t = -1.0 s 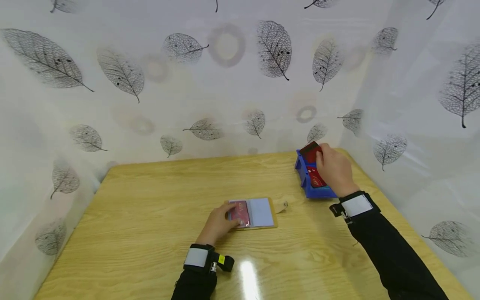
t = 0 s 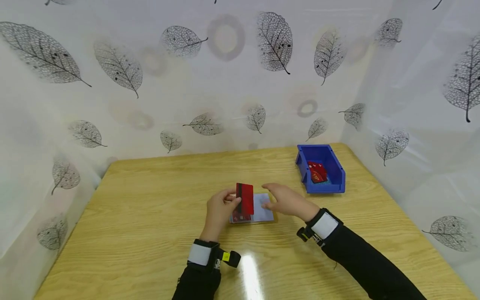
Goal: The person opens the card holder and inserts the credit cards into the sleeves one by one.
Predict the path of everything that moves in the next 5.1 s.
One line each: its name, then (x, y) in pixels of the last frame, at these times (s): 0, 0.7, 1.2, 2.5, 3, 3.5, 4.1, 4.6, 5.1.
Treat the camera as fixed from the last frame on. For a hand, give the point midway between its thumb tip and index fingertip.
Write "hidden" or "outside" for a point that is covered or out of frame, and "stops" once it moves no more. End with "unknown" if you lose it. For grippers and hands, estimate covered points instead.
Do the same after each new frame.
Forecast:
red credit card with black stripe: (245, 199) (246, 205) (248, 206) (260, 207) (260, 206) (257, 201) (241, 208) stops
left hand: (239, 195) (240, 201) (243, 202) (240, 201) (237, 208) (238, 208) (230, 200) (234, 203) (234, 204)
right hand: (261, 196) (264, 210) (264, 210) (259, 204) (257, 203) (255, 192) (243, 205) (255, 192) (308, 164)

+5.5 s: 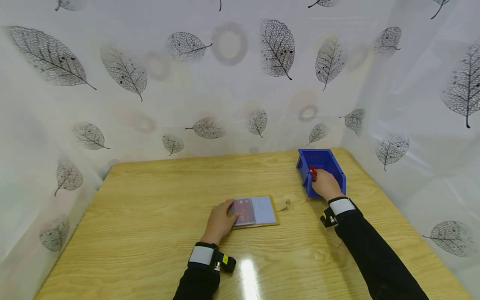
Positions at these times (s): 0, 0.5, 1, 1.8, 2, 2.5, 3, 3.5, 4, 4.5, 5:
red credit card with black stripe: hidden hidden (317, 166) (268, 186) (262, 199) (261, 205) (256, 209) (247, 210) (243, 211) stops
right hand: (314, 179) (315, 178) (323, 172) (274, 185) (268, 193) (266, 199) (260, 203) (251, 204) (245, 204) (274, 179) (318, 163)

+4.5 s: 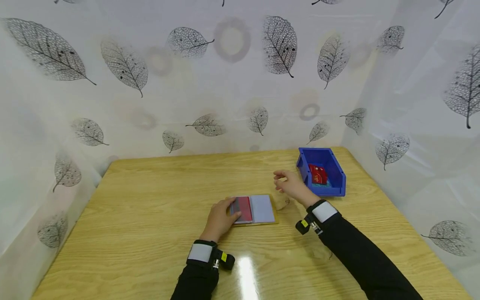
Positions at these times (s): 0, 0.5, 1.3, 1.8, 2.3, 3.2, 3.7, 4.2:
red credit card with black stripe: hidden hidden hidden (322, 157) (267, 176) (245, 206) (249, 209) (253, 210)
left hand: (237, 206) (237, 205) (238, 205) (238, 208) (247, 188) (240, 197) (242, 203) (247, 205)
right hand: (275, 177) (319, 162) (317, 176) (326, 161) (274, 178) (267, 199) (267, 203) (267, 203)

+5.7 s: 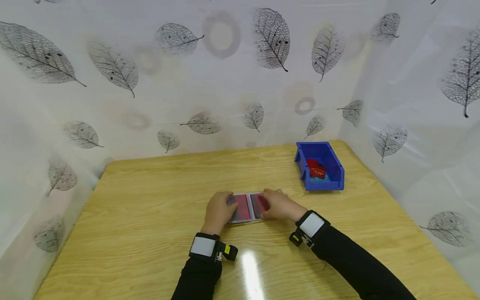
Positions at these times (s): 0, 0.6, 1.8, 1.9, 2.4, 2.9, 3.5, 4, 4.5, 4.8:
red credit card with black stripe: (259, 205) (259, 205) (240, 208) stops
red credit card with black stripe: hidden hidden hidden hidden hidden hidden hidden (288, 153) (258, 201) (257, 203)
right hand: (259, 206) (257, 203) (251, 197) (261, 186) (313, 162) (315, 174) (316, 174) (293, 155) (260, 199) (259, 201)

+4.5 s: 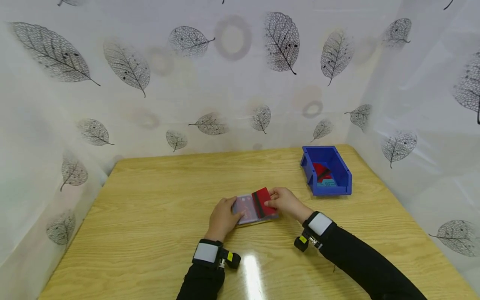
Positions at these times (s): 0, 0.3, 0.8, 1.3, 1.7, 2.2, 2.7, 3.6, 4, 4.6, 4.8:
yellow card holder with clear sleeves: (256, 209) (255, 209) (256, 210) (255, 209) (254, 209) (254, 208) (254, 209) (254, 210) (254, 209) (249, 207) (246, 207)
red credit card with black stripe: (263, 203) (263, 204) (263, 204) (262, 204) (261, 206) (259, 205) (254, 206) (249, 207) (246, 207) (239, 205) (234, 206)
left hand: (240, 205) (240, 205) (240, 205) (240, 205) (240, 205) (239, 204) (239, 204) (239, 205) (240, 205) (233, 202) (227, 203)
right hand: (266, 200) (265, 202) (264, 202) (263, 202) (263, 200) (261, 199) (256, 200) (258, 202) (255, 202) (254, 200) (269, 194)

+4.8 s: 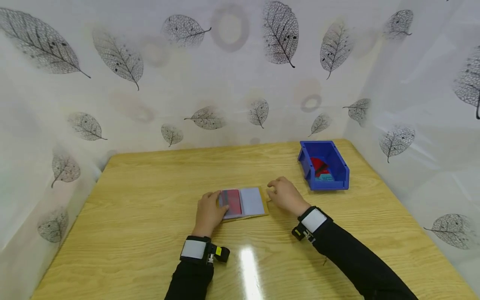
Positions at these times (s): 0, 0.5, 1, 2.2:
yellow card holder with clear sleeves: (243, 203) (244, 203) (256, 199) hidden
left hand: (224, 199) (222, 197) (256, 199) unknown

